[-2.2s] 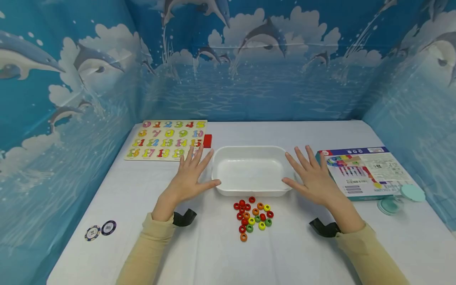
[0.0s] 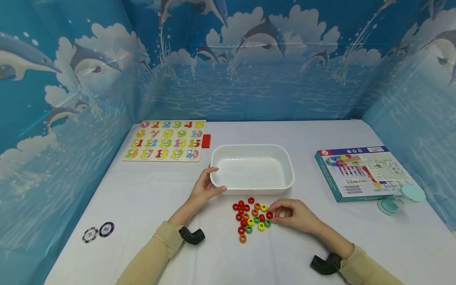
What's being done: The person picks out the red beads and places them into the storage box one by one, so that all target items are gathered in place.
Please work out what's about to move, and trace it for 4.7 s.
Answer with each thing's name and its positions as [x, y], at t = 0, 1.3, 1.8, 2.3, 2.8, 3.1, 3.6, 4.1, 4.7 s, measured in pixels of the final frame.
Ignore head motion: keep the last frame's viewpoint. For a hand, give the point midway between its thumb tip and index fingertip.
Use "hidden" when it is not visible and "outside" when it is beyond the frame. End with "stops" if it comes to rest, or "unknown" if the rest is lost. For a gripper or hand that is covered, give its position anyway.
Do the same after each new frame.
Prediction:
red bead: [269, 215] [248, 163] [226, 164] stops
left hand: [228, 178] [222, 171] stops
right hand: [278, 215] [255, 164] [231, 163] [231, 164] [254, 165] [268, 202] [272, 218] [268, 218] [271, 212]

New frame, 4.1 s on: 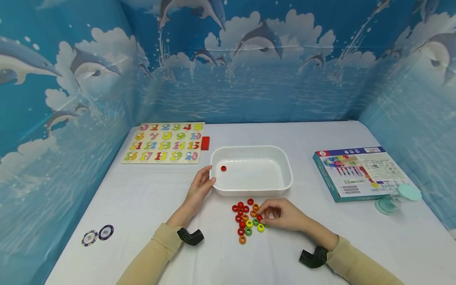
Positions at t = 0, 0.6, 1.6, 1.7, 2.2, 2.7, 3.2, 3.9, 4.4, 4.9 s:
red bead: [259, 217] [263, 211] [231, 159] [231, 160] [228, 167] stops
right hand: [267, 218] [270, 212] [237, 157] [236, 159] [234, 167] [240, 155] [260, 195] [257, 203] [253, 205] [253, 205]

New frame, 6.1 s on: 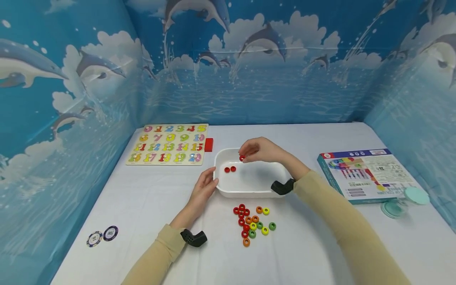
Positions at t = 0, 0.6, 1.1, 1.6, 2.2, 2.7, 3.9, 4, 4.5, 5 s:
red bead: [242, 158] [239, 168] stops
red bead: [247, 212] [247, 212] [247, 212] [247, 212] [246, 211] [245, 211] [243, 162] [244, 166] stops
right hand: [249, 157] [246, 167] [247, 152] [255, 200] [252, 210] [251, 213] [250, 162] [250, 164] [250, 161] [256, 171]

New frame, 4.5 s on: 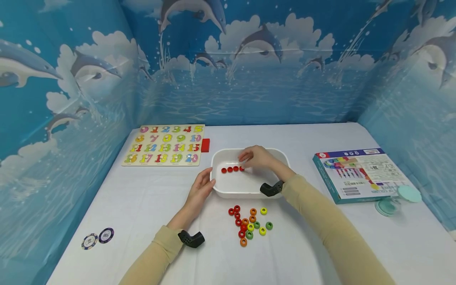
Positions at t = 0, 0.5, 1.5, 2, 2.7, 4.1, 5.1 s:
red bead: [237, 208] [237, 208] [237, 208] [238, 209] [247, 163] [248, 169] [248, 169]
right hand: [247, 162] [252, 171] [243, 209] [244, 210] [253, 165] [254, 156] [236, 211]

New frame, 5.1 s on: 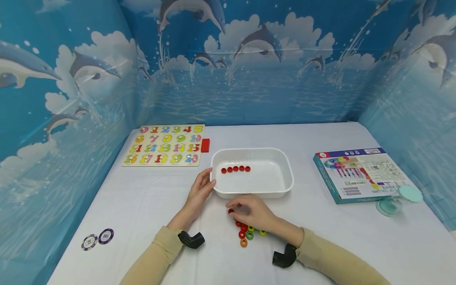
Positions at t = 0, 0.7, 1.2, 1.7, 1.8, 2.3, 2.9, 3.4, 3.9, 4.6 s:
red bead: [231, 211] [231, 211] [234, 200] [223, 164] [223, 167] [226, 180] stops
right hand: [236, 212] [236, 212] [238, 200] [230, 164] [229, 167] [230, 179] [238, 167] [241, 212] stops

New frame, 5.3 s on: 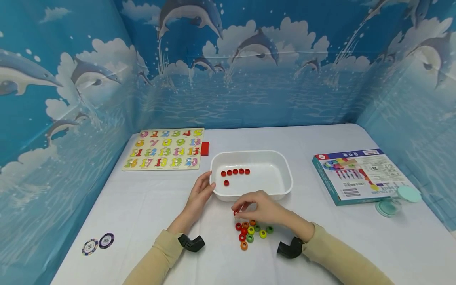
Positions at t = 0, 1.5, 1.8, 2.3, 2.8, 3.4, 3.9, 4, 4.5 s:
red bead: [236, 212] [231, 183] stops
red bead: [239, 226] [239, 226] [239, 226] [239, 226] [238, 225] [243, 213] [240, 168] [238, 164] [237, 174]
right hand: [241, 213] [235, 176] [240, 169] [249, 215] [242, 226] [247, 213] [245, 167] [244, 163] [243, 172]

